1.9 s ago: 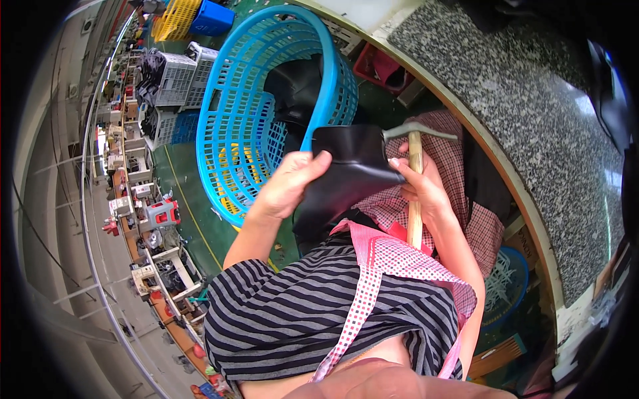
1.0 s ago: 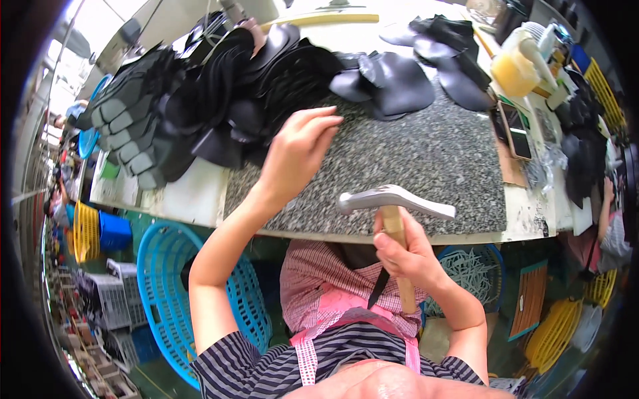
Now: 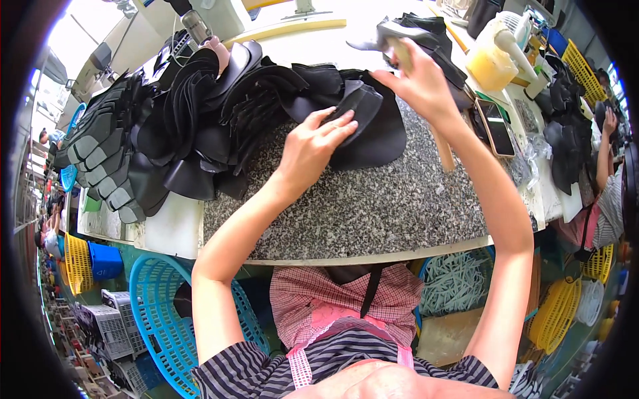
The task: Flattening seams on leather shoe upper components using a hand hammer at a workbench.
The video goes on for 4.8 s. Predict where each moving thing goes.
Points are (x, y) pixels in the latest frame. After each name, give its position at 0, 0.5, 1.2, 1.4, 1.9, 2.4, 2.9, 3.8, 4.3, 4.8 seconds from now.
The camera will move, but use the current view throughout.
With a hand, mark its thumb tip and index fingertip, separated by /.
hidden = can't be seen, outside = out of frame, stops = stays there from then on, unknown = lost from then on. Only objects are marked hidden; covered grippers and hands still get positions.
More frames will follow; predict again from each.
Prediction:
wooden-handled metal hammer: (409, 65) (387, 78) (415, 240) (415, 237) (417, 236) (426, 212) (399, 216) (386, 225) (410, 208) (421, 198)
black leather shoe upper: (364, 125) (371, 247) (366, 239) (365, 239) (362, 238) (362, 237) (362, 236) (350, 237) (362, 258) (371, 256)
left hand: (335, 138)/(353, 123) (347, 229)/(365, 213) (342, 224)/(355, 220) (355, 224)/(359, 215) (354, 221)/(353, 208) (355, 223)/(354, 209) (346, 230)/(345, 212) (346, 228)/(343, 215) (358, 229)/(353, 226) (366, 225)/(365, 222)
right hand: (370, 73)/(393, 58) (374, 82)/(383, 67) (411, 251)/(413, 245) (409, 246)/(407, 239) (409, 246)/(404, 239) (414, 223)/(409, 209) (398, 225)/(395, 213) (392, 240)/(387, 223) (407, 219)/(398, 206) (420, 209)/(408, 192)

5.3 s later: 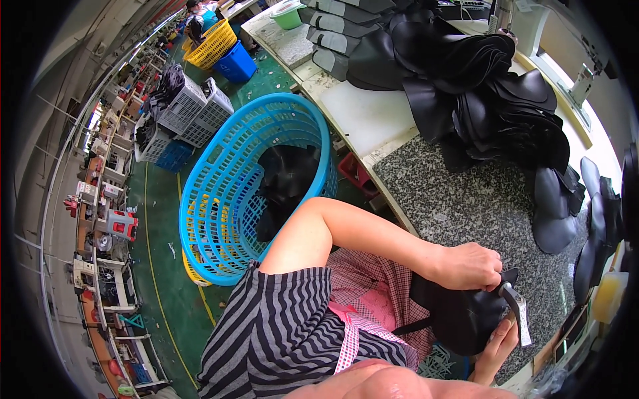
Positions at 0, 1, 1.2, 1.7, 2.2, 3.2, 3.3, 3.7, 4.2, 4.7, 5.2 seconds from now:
right hand: (509, 319)/(511, 303) (509, 322)/(505, 313) (507, 320)/(507, 309) (503, 321)/(512, 304) (502, 319)/(505, 308) (499, 320)/(500, 310) (499, 321)/(501, 311) (500, 321)/(502, 311) (499, 320)/(502, 316) (499, 320)/(500, 316) (499, 319)/(495, 326)

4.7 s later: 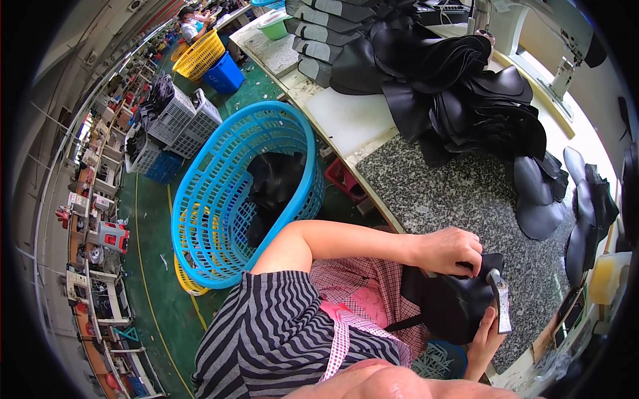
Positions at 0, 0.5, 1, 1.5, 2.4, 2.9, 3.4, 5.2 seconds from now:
wooden-handled metal hammer: (501, 300) (499, 301) (496, 300) (502, 297) (505, 288) (503, 301) (526, 308) (500, 292)
black leather shoe upper: (454, 300) (454, 300) (457, 299) (456, 299) (459, 289) (461, 296) (468, 295) (457, 291)
left hand: (467, 277)/(470, 272) (465, 280)/(469, 272) (466, 274)/(470, 271) (470, 276)/(474, 270) (470, 267)/(476, 260) (466, 271)/(474, 264) (465, 274)/(468, 265) (464, 265)/(467, 258)
right hand: (491, 308)/(492, 305) (490, 306)/(488, 315) (487, 305)/(486, 316) (494, 305)/(492, 301) (497, 294)/(504, 279) (496, 304)/(498, 289) (520, 313)/(510, 309) (490, 293)/(490, 296)

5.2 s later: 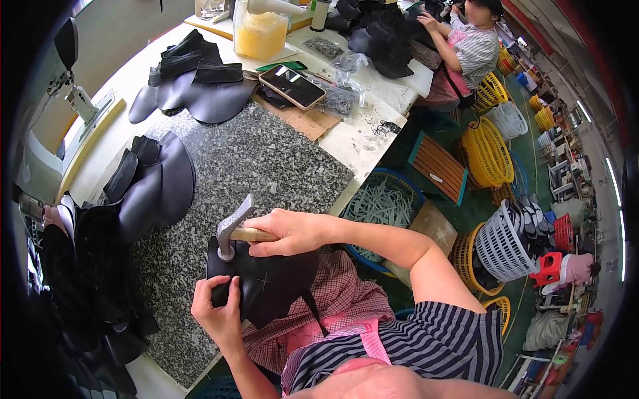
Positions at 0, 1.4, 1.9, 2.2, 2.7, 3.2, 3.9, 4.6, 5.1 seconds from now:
wooden-handled metal hammer: (250, 234) (249, 217) (256, 220) (251, 231) (248, 222) (263, 253) (256, 248) (258, 249) (277, 234)
black leather shoe upper: (262, 279) (278, 299) (261, 269) (253, 274) (258, 269) (257, 274) (254, 277) (252, 277) (267, 262)
right hand: (251, 255)/(258, 241) (259, 255)/(261, 241) (265, 249)/(270, 239) (258, 246)/(249, 240) (252, 239)/(244, 232) (272, 262)/(255, 258) (258, 260)/(247, 252) (273, 255)/(259, 245) (281, 245)/(265, 239)

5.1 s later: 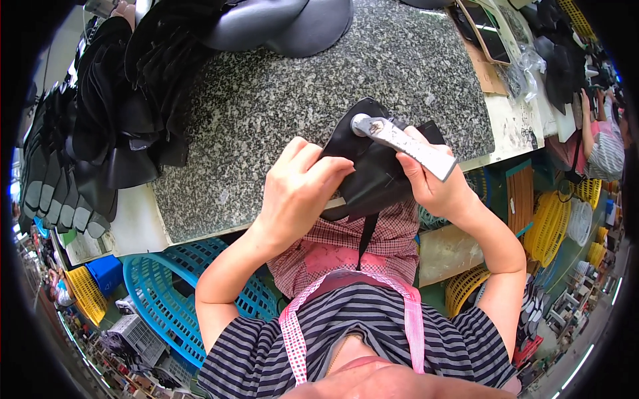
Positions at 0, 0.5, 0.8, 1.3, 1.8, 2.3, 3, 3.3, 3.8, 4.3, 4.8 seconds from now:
wooden-handled metal hammer: (404, 145) (402, 146) (404, 144) (406, 139) (427, 139) (405, 159) (406, 156) (408, 152) (400, 140) (419, 129) (425, 113)
black leather shoe upper: (375, 165) (375, 165) (374, 165) (374, 162) (375, 161) (373, 166) (372, 162) (372, 161) (369, 164) (384, 160) (397, 166)
left hand: (345, 172)/(346, 163) (341, 167)/(334, 149) (339, 168)/(344, 156) (339, 165)/(338, 150) (342, 164)/(337, 149) (336, 167)/(337, 154) (331, 159)/(332, 145) (332, 155)/(331, 139) (334, 153)/(331, 137) (357, 155)/(353, 142) (374, 161)/(368, 156)
right hand: (400, 158)/(387, 140) (395, 158)/(390, 132) (394, 158)/(390, 125) (403, 153)/(390, 136) (425, 164)/(402, 132) (398, 169)/(391, 157) (397, 172)/(386, 151) (400, 165)/(388, 145) (404, 158)/(396, 142) (422, 147)/(406, 128) (428, 130)/(420, 139)

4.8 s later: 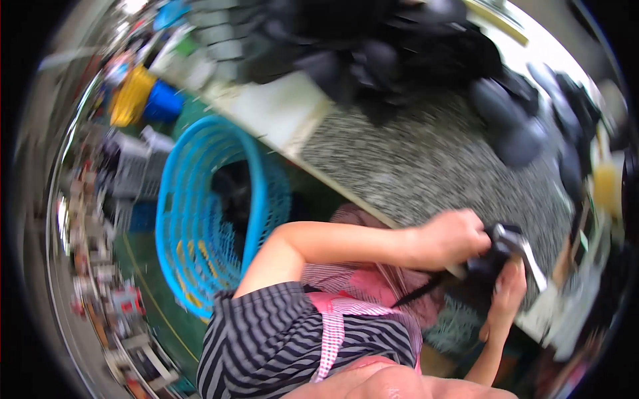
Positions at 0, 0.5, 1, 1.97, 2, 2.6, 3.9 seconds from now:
wooden-handled metal hammer: (519, 254) (518, 260) (504, 274) (492, 296) (492, 295) (507, 285) (487, 276)
black leather shoe upper: (481, 269) (487, 265) (493, 265) (496, 266) (496, 265) (492, 264) (497, 262)
left hand: (471, 254)/(473, 248) (466, 250)/(471, 240) (466, 249)/(470, 236) (468, 235)/(475, 235) (467, 235)/(475, 235) (460, 248)/(472, 233) (457, 255)/(485, 229)
right hand: (514, 265)/(501, 267) (508, 265)/(502, 247) (489, 287)/(495, 280) (475, 299)/(481, 291) (475, 299)/(481, 291) (492, 290)/(492, 291) (474, 289)/(483, 277)

